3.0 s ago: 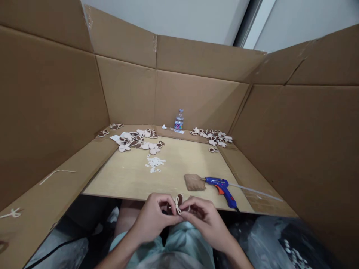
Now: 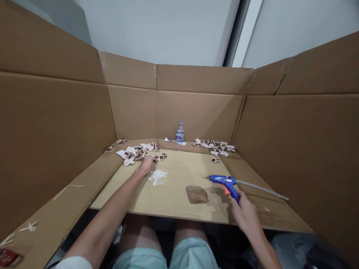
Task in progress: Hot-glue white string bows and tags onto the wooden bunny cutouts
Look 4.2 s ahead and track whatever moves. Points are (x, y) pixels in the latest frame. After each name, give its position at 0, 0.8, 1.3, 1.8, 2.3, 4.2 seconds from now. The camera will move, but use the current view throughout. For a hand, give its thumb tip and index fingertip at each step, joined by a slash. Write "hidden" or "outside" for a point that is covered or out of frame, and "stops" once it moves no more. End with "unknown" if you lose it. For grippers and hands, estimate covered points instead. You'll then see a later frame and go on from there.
blue hot glue gun: (227, 184) (204, 192) (200, 194) (201, 194) (202, 194) hidden
wooden bunny cutout with bow: (153, 161) (170, 191) (169, 193) (169, 193) (168, 193) hidden
left hand: (160, 159)/(159, 156) (170, 198)/(175, 194) (172, 204)/(176, 196) stops
right hand: (233, 197)/(231, 193) (206, 212)/(210, 199) (202, 212)/(207, 198) (205, 212)/(209, 198) (207, 211)/(212, 197) (168, 168)/(169, 166)

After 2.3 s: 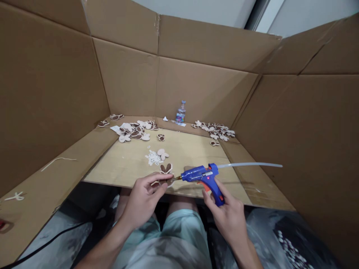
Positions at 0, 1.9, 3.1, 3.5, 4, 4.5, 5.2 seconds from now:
blue hot glue gun: (205, 176) hidden hidden hidden hidden (216, 180) (216, 180)
wooden bunny cutout with bow: (166, 173) hidden (133, 160) (133, 160) (134, 160) (139, 163) (142, 166)
small white tag: hidden hidden hidden hidden (165, 159) (155, 173) (147, 179)
right hand: (205, 191)/(210, 178) (165, 147)/(166, 146) (165, 153)/(166, 151) (165, 153)/(166, 152) (161, 155)/(163, 155) (156, 176)/(155, 172) (153, 181)/(149, 180)

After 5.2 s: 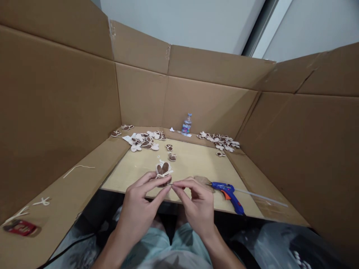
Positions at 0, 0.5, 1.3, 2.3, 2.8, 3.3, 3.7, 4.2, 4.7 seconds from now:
blue hot glue gun: (227, 191) (227, 191) (227, 191) (227, 191) (226, 188) (230, 184) (234, 182) (236, 176) (220, 187)
wooden bunny cutout with bow: (163, 173) (165, 175) (176, 188) (209, 142) hidden hidden hidden hidden hidden
wooden bunny cutout with bow: (172, 157) (172, 157) (172, 157) (172, 157) (173, 152) (175, 152) (182, 159) (185, 175) (187, 182)
small white tag: (171, 185) (171, 184) (174, 199) hidden hidden hidden hidden hidden hidden
left hand: (168, 187)/(171, 177) (169, 188)/(174, 180) (181, 208)/(177, 198) (172, 164)/(173, 170) (176, 152)/(174, 151) (177, 150)/(175, 149) (185, 161)/(186, 163) (190, 181)/(190, 177) (191, 191)/(192, 185)
right hand: (176, 187)/(173, 186) (175, 187)/(174, 184) (186, 197)/(181, 178) (229, 188)/(229, 175) (233, 197)/(230, 195) (232, 193)/(230, 191) (235, 193)/(232, 191) (232, 186)/(231, 183) (219, 200)/(218, 192)

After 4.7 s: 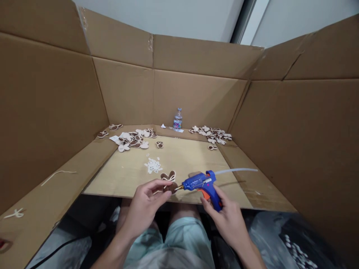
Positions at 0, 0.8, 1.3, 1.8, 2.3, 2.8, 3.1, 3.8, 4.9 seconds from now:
blue hot glue gun: (204, 183) (206, 184) (208, 184) (218, 174) (215, 171) (220, 180) (215, 180) (207, 180) (207, 180)
wooden bunny cutout with bow: (169, 182) (168, 184) (168, 185) (156, 177) (155, 176) (156, 176) (153, 176) (138, 170) (133, 170)
left hand: (172, 191)/(173, 185) (168, 195)/(169, 189) (168, 195)/(170, 189) (157, 186)/(158, 180) (155, 185)/(156, 179) (157, 186)/(158, 180) (154, 184)/(155, 178) (142, 176)/(143, 171) (136, 177)/(139, 171)
right hand: (203, 197)/(204, 189) (207, 199)/(205, 190) (208, 199)/(207, 189) (213, 180)/(213, 181) (211, 179)/(211, 179) (219, 186)/(221, 189) (213, 185)/(216, 187) (174, 169)/(169, 166) (156, 161)/(157, 159)

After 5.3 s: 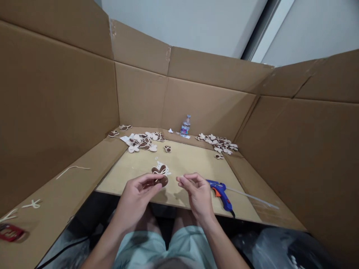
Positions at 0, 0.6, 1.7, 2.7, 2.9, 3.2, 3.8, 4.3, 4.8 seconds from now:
wooden bunny cutout with bow: (160, 176) (166, 179) (168, 185) (172, 189) (170, 191) (173, 193) (180, 205) (175, 198) (180, 201)
small white tag: (178, 179) (184, 187) (175, 195) (174, 201) (170, 203) (174, 206) (181, 218) (178, 209) (177, 213)
left hand: (163, 184)/(165, 178) (170, 192)/(169, 186) (173, 199)/(169, 197) (176, 208)/(169, 196) (176, 206)/(163, 200) (180, 211)/(168, 203) (188, 232)/(181, 217) (180, 218)/(176, 206) (176, 208)/(176, 206)
right hand: (181, 178)/(182, 176) (188, 190)/(188, 187) (177, 197)/(180, 196) (183, 206)/(185, 205) (229, 208)/(228, 211) (215, 186)/(209, 182) (184, 184)/(183, 186) (221, 166)/(221, 162) (177, 218)/(177, 189)

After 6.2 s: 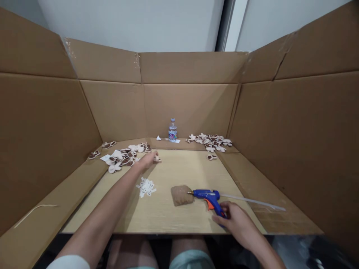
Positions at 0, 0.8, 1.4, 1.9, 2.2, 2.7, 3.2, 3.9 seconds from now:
blue hot glue gun: (211, 197) (217, 192) (198, 207) (193, 211) (193, 211) (195, 211) (196, 210) (214, 200)
wooden bunny cutout with bow: hidden (148, 179) (143, 213) (140, 218) (139, 218) (139, 219) (139, 219) (133, 206)
right hand: (216, 212)/(215, 209) (219, 202)/(217, 195) (198, 227)/(201, 211) (195, 230)/(196, 214) (195, 230)/(198, 214) (197, 230)/(199, 213) (199, 229)/(200, 210) (215, 210)/(218, 207)

